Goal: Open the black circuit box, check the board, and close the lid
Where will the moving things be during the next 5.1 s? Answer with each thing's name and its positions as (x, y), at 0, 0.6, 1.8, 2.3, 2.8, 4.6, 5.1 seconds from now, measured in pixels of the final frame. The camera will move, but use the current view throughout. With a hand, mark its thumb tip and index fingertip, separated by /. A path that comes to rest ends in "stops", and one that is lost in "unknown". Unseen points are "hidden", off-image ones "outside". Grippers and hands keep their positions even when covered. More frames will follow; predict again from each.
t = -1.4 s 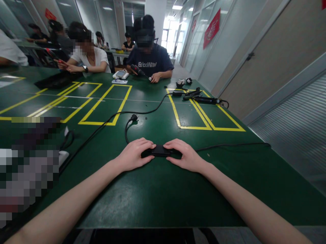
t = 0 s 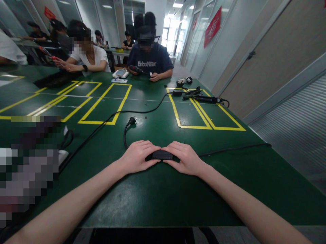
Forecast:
black circuit box base: (162, 157) (162, 158) (181, 136) (224, 118) (223, 126) (222, 131) (161, 173)
black circuit box lid: (162, 154) (162, 155) (180, 131) (226, 114) (222, 123) (216, 125) (154, 159)
green circuit board with black power cord: hidden hidden hidden hidden hidden (225, 128) (166, 165)
left hand: (161, 159)/(161, 151) (162, 160)/(161, 150) (153, 150)/(165, 140) (156, 158)/(162, 152) (155, 158)/(160, 153) (154, 158)/(158, 156) (159, 170)/(160, 155)
right hand: (164, 160)/(159, 152) (164, 160)/(160, 152) (186, 135)/(189, 136) (224, 116)/(232, 122) (216, 128)/(224, 125) (216, 129)/(221, 127) (165, 169)/(160, 158)

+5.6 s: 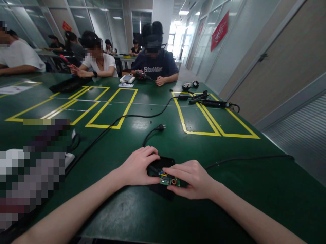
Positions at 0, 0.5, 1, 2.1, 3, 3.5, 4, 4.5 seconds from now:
black circuit box base: (163, 191) (163, 191) (163, 191) (163, 191) (163, 167) (162, 164) stops
black circuit box lid: (163, 163) (156, 143) (162, 142) (161, 144) (161, 146) (161, 143) stops
green circuit board with black power cord: (170, 179) (171, 164) (171, 162) (164, 162) (165, 156) (164, 153) (163, 151) (162, 153)
left hand: (162, 181)/(160, 162) (159, 173)/(155, 142) (159, 176)/(162, 147) (155, 169)/(160, 145) (157, 167)/(161, 153) (146, 156)/(150, 153) (147, 149)/(146, 151) (145, 149)/(140, 156)
right hand: (169, 186)/(161, 172) (170, 167)/(166, 159) (170, 165)/(166, 155) (163, 174)/(157, 152) (167, 159)/(164, 145) (182, 157)/(182, 153) (185, 151)/(188, 155) (185, 150)/(191, 160)

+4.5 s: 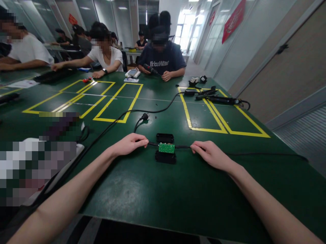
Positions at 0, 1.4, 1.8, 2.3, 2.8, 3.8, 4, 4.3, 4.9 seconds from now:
black circuit box base: (166, 158) (165, 147) stops
left hand: (150, 142)/(144, 149) (154, 146)/(153, 143) (159, 150)/(160, 141) (157, 151)/(160, 141) (154, 143)/(157, 143) (155, 144)/(158, 144) (155, 144)/(158, 145) (155, 148)/(159, 144) (113, 144)/(104, 131)
right hand: (190, 145)/(195, 155) (189, 144)/(187, 146) (188, 144)/(186, 146) (185, 146)/(184, 148) (183, 148)/(173, 144) (182, 148)/(172, 146) (182, 149)/(171, 146) (179, 150)/(169, 145) (179, 150)/(169, 143)

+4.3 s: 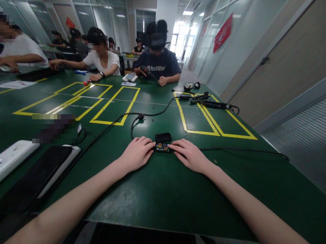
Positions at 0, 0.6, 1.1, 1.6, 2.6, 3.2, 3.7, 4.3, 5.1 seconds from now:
black circuit box base: (162, 150) (162, 150) (162, 150) (163, 153) (166, 152) (162, 153) (164, 152) (166, 157) (171, 156)
black circuit box lid: (164, 138) (164, 138) (163, 138) (163, 144) (167, 148) (163, 150) (165, 149) (166, 154) (171, 152)
left hand: (152, 151)/(156, 147) (110, 146)/(101, 134) (161, 157)/(159, 135) (159, 155)/(164, 139) (160, 154)/(165, 146) (159, 151)/(164, 144) (162, 154)/(163, 148) (162, 159)/(162, 153) (164, 157)/(165, 147)
right hand: (175, 152)/(166, 147) (175, 152)/(166, 145) (171, 151)/(166, 139) (173, 153)/(166, 150) (169, 155)/(164, 148) (166, 154)/(162, 144) (167, 156)/(164, 148) (166, 159)/(163, 152) (169, 161)/(168, 150)

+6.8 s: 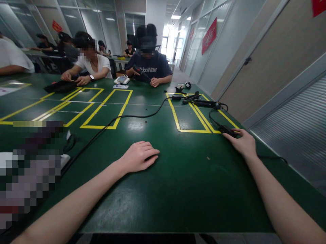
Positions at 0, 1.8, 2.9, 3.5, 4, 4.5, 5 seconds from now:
black circuit box base: (229, 134) (213, 136) (151, 184) (152, 171) stops
black circuit box lid: (229, 131) (208, 131) (152, 156) (155, 152) (154, 150) (156, 148) (154, 146)
green circuit board with black power cord: hidden (214, 132) (157, 165) (158, 164) (157, 161) (156, 158) (154, 154)
left hand: (158, 156)/(159, 154) (155, 152)/(156, 152) (159, 185)/(157, 161) (158, 169)/(153, 159) (151, 157)/(147, 156) (151, 154)/(148, 155) (149, 148)/(147, 149)
right hand: (224, 133)/(230, 132) (206, 136)/(208, 136) (162, 169)/(157, 162) (159, 170)/(155, 163) (160, 165)/(155, 159) (159, 161)/(154, 153) (168, 152)/(171, 158)

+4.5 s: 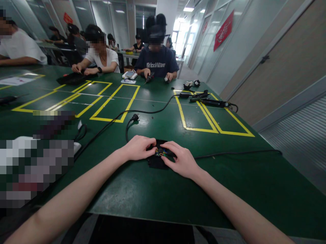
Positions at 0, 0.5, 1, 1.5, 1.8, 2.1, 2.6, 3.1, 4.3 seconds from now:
green circuit board with black power cord: (160, 152) (158, 149) (158, 150) (158, 149) (159, 149) (159, 152) (159, 157) (158, 161) (160, 157)
left hand: (156, 148)/(153, 149) (155, 143)/(152, 144) (152, 137)/(143, 147) (146, 135)/(138, 144) (147, 137)/(138, 145) (149, 140)/(138, 147) (146, 146)/(137, 144) (148, 149)/(138, 147) (150, 143)/(141, 151)
right hand: (164, 156)/(159, 148) (172, 148)/(175, 154) (174, 146)/(179, 156) (176, 143)/(185, 157) (177, 142)/(188, 156) (176, 142)/(190, 155) (176, 145)/(194, 154) (174, 151)/(193, 157) (176, 152)/(188, 159)

